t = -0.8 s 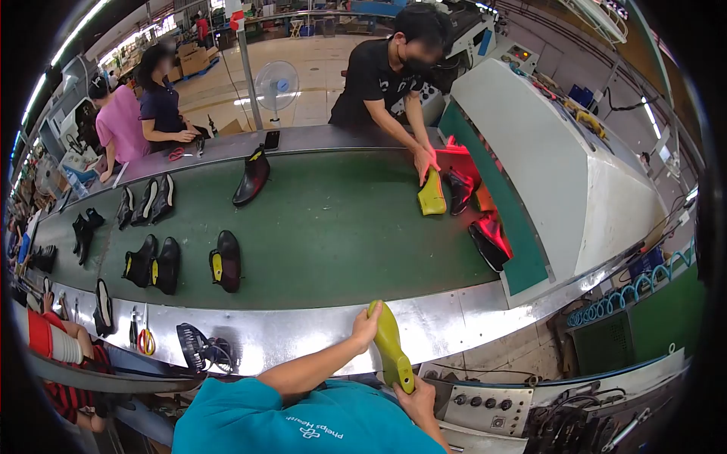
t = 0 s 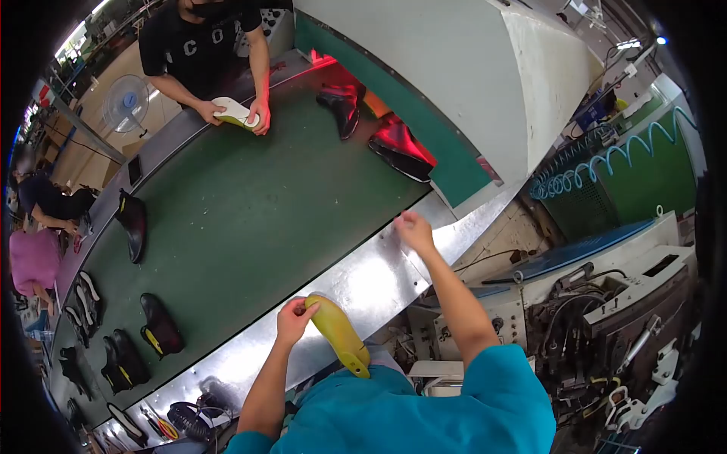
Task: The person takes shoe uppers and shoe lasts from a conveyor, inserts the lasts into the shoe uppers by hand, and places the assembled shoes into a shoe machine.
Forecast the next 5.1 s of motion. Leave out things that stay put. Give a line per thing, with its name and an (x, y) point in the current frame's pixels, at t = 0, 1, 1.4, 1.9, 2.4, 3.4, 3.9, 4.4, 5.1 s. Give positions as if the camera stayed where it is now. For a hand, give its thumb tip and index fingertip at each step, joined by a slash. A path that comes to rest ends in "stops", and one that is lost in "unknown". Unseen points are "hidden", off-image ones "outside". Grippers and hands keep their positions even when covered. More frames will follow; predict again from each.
yellow-green shoe last: (338, 334) (331, 375) (331, 375) (331, 375) (372, 379) (354, 364) (294, 354) outside outside
black leather shoe upper: (401, 152) (315, 313) (321, 368) (362, 368) (344, 340) (328, 327) (310, 339) (362, 385) (428, 426)
left hand: (317, 306)/(311, 302) (238, 302)/(269, 292) (269, 357)/(275, 353) (343, 356)/(340, 354) (330, 312)/(326, 309) (301, 288)/(302, 291) (284, 319)/(290, 326) (348, 359)/(359, 363) (464, 427)/(467, 420)
right hand: (394, 221)/(403, 213) (314, 302)/(296, 278) (375, 377)/(352, 378) (395, 375)/(379, 377) (377, 346)/(365, 344) (377, 345)/(370, 347) (379, 402)/(369, 398) outside/(398, 451) outside

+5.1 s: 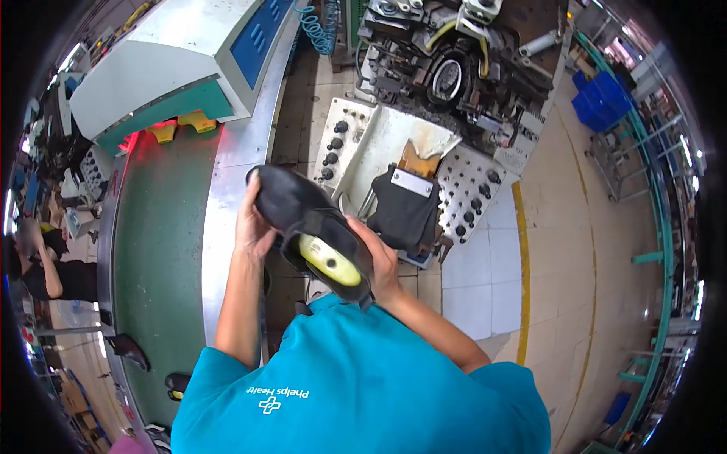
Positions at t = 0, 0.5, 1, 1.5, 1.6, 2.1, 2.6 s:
yellow-green shoe last: (327, 259) (416, 315) (406, 279) (398, 198) (412, 177) (449, 106) (451, 105)
black leather shoe upper: (307, 225) (413, 226) (414, 200) (418, 154) (429, 140) (449, 90) (452, 89)
left hand: (255, 175)/(276, 175) (429, 162)/(415, 161) (438, 142)/(424, 147) (443, 87)/(439, 104) (434, 68)/(445, 90) (438, 61)/(449, 82) (441, 63)/(447, 84)
right hand: (340, 260)/(354, 220) (443, 199)/(427, 194) (431, 180)/(424, 187) (444, 145)/(434, 147) (454, 128)/(443, 129) (468, 78)/(455, 87) (469, 77)/(456, 85)

